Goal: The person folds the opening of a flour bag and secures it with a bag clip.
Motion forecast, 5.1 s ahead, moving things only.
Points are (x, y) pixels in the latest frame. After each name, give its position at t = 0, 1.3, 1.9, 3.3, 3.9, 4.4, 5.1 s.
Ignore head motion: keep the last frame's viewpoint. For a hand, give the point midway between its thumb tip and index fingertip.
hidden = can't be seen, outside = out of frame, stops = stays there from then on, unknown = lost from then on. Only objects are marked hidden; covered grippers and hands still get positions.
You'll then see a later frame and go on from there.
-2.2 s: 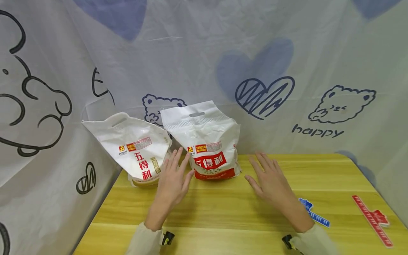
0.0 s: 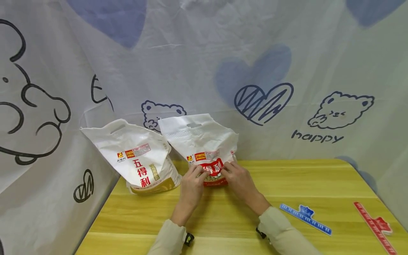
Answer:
white flour bag with red label: (205, 150) (205, 152) (207, 154) (233, 169) (233, 170) (234, 169) (235, 166)
left hand: (203, 170) (203, 172) (206, 174) (230, 192) stops
right hand: (220, 170) (219, 171) (222, 173) (250, 193) (251, 196) (251, 196) (253, 191)

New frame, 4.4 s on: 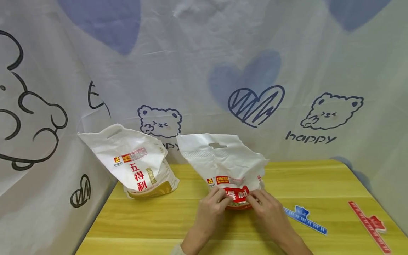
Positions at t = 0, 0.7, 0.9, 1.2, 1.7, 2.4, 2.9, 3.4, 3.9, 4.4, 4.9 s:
left hand: (225, 195) (225, 194) (226, 192) (228, 186) (229, 162) (228, 128) (227, 135) (220, 136) (226, 146) stops
right hand: (246, 196) (248, 192) (249, 191) (253, 188) (263, 175) (262, 158) (258, 158) (261, 159) (260, 163) (256, 164) (252, 162)

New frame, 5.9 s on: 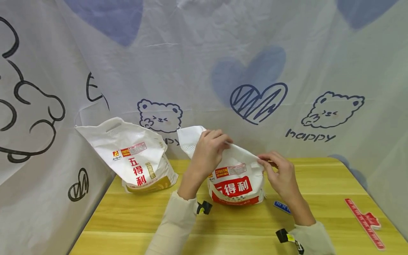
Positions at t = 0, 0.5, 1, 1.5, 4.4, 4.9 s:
right hand: (255, 158) (256, 159) (270, 162) (290, 170) unknown

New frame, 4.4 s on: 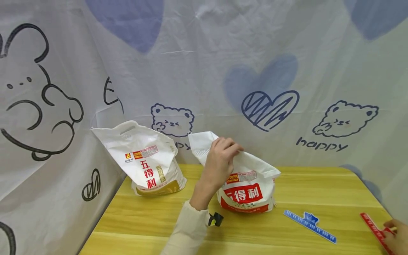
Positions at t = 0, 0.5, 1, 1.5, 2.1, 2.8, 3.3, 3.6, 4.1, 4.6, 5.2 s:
red bag clip: hidden hidden hidden (373, 209) (362, 196) (347, 191) (332, 182) (321, 177) (311, 167) (297, 161) (278, 158)

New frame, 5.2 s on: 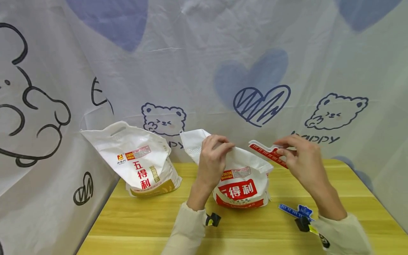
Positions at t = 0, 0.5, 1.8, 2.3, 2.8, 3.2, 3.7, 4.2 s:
red bag clip: (270, 154) (259, 156) (248, 157) (249, 157) (250, 156) stops
left hand: (230, 145) (229, 144) (228, 142) (228, 143) (228, 145) (223, 156) (230, 176) (233, 192)
right hand: (273, 146) (262, 147) (250, 150) (250, 151) (250, 152) (256, 157) (258, 175) (249, 190)

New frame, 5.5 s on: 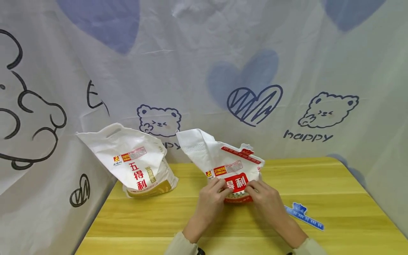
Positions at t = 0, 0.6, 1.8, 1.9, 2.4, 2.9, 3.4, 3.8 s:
white flour bag with red label: (228, 167) (235, 162) (278, 156) (282, 156) (297, 156) (303, 156) stops
left hand: (226, 184) (233, 180) (274, 176) (278, 176) (294, 176) (300, 176) (298, 180) (293, 184)
right hand: (243, 188) (248, 183) (288, 184) (294, 183) (312, 182) (319, 184) (316, 182) (318, 180)

